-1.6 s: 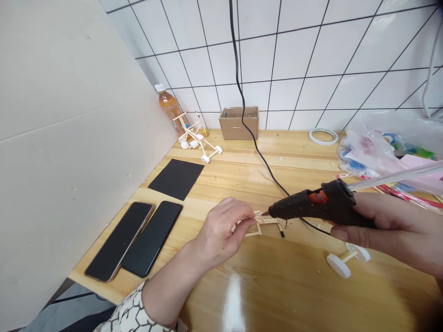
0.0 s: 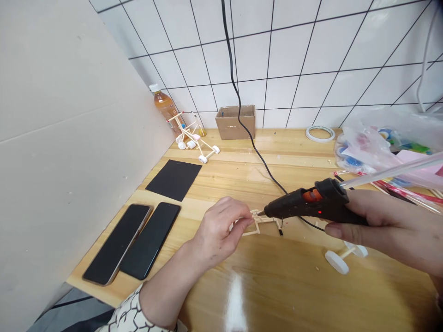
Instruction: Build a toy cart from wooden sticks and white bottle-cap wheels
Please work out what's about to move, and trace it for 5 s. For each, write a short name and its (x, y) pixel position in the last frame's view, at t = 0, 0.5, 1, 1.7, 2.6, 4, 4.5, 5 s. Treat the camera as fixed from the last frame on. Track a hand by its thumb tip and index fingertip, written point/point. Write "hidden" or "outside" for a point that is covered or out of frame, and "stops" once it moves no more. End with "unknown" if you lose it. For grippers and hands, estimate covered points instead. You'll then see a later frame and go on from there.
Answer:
black hot glue gun: (315, 202) (320, 202) (312, 202) (302, 202) (302, 203) stops
right hand: (327, 230)/(309, 212) (329, 232)/(318, 219) unknown

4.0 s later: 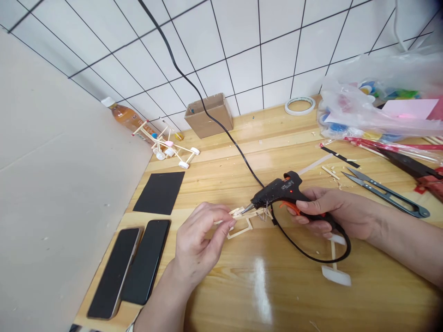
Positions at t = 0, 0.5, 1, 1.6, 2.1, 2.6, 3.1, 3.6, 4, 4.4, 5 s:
black hot glue gun: (285, 191) (285, 191) (285, 191) (284, 189) (284, 185) (284, 184) (286, 183) (285, 184) (288, 178) (284, 145) (270, 142)
wooden stick cart frame: (250, 217) (250, 216) (250, 217) (248, 217) (246, 217) (245, 217) (245, 217) (245, 218) (245, 217) (243, 219) (241, 220)
right hand: (294, 207)/(297, 210) (293, 208)/(296, 209) (293, 206)/(294, 208) (292, 205)/(294, 209) (293, 204)/(298, 208) (293, 204)/(300, 207) (295, 203)/(304, 209) (293, 203)/(300, 209) (296, 195)/(301, 203) (287, 156)/(290, 164) (275, 150)/(279, 151)

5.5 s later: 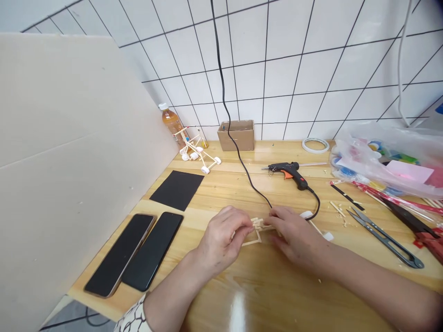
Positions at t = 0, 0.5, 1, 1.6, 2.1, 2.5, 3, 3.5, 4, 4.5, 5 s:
wooden stick cart frame: (259, 229) (258, 228) (269, 224) (279, 228) (276, 228) (273, 228) (272, 230) (269, 234) (275, 236) (265, 236) (263, 236)
left hand: (249, 227)/(253, 230) (248, 225)/(252, 229) (254, 222)/(252, 216) (265, 231)/(258, 223) (263, 230)/(256, 223) (262, 227)/(258, 222) (262, 226)/(260, 224) (267, 231)/(268, 232) (268, 233)/(270, 235) (269, 232)/(271, 232) (263, 234)/(272, 225)
right hand: (275, 233)/(267, 232) (276, 225)/(271, 231) (304, 219)/(293, 228) (311, 214)/(306, 225) (311, 217)/(302, 227) (312, 221)/(295, 227) (295, 223)/(289, 231) (292, 230)/(280, 232) (293, 235)/(288, 240) (284, 238)/(271, 239) (279, 235)/(272, 239)

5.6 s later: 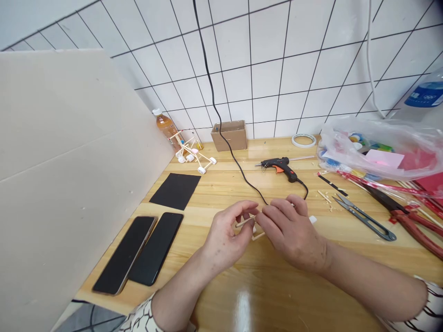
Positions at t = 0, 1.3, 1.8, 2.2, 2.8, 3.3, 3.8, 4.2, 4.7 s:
wooden stick cart frame: (253, 223) (253, 222) (253, 222) (253, 222) (254, 222) (254, 221) (265, 220) (263, 220) (261, 222)
left hand: (250, 220)/(259, 207) (246, 217)/(252, 210) (244, 216)/(252, 212) (240, 215)/(252, 220) (237, 215)/(250, 220) (249, 224)/(248, 221) (246, 220)/(249, 223) (248, 222)/(250, 225) (251, 223)/(254, 221)
right hand: (268, 221)/(259, 221) (267, 223)/(261, 222) (267, 222)/(260, 223) (267, 222)/(260, 221) (267, 218)/(260, 219) (268, 216)/(261, 218) (278, 214)/(274, 203) (269, 217)/(265, 219) (266, 217)/(263, 221)

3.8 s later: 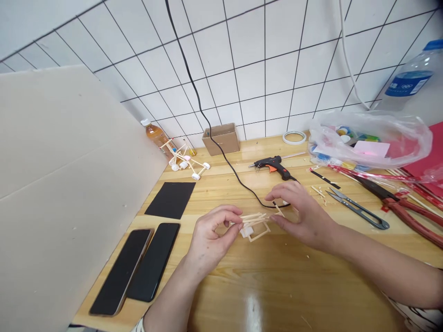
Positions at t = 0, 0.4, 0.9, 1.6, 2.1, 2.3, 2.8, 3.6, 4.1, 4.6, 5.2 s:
wooden stick cart frame: (259, 221) (258, 222) (256, 223) (257, 222) (256, 222) (256, 221) (256, 221) (260, 214) stops
left hand: (240, 223)/(243, 226) (242, 225)/(245, 229) (245, 226)/(248, 224) (254, 223)/(256, 220) (252, 221)/(255, 220) (252, 220)/(255, 220) (251, 221)/(253, 218) (255, 221)/(256, 218) (253, 222)/(254, 221) stops
right hand: (272, 214)/(267, 203) (265, 218)/(260, 220) (261, 218)/(259, 223) (260, 220)/(260, 225) (260, 219)/(259, 225) (260, 219)/(259, 225) (259, 218)/(260, 224) (271, 203)/(268, 213) (275, 200)/(267, 213) (283, 199)/(270, 211) (281, 200)/(270, 211)

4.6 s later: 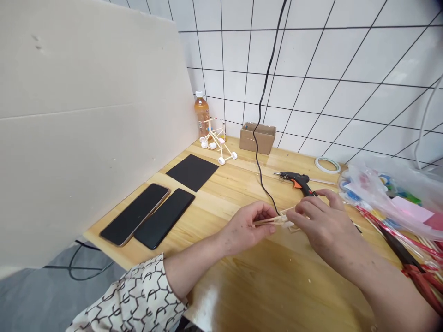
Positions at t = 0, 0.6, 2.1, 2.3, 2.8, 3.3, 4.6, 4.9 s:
left hand: (280, 228)/(278, 222) (284, 227)/(276, 222) (280, 220)/(279, 218) (278, 220)/(278, 215) (278, 225)/(271, 218) (278, 222)/(270, 220) (277, 216)/(275, 218) (279, 217)/(275, 219)

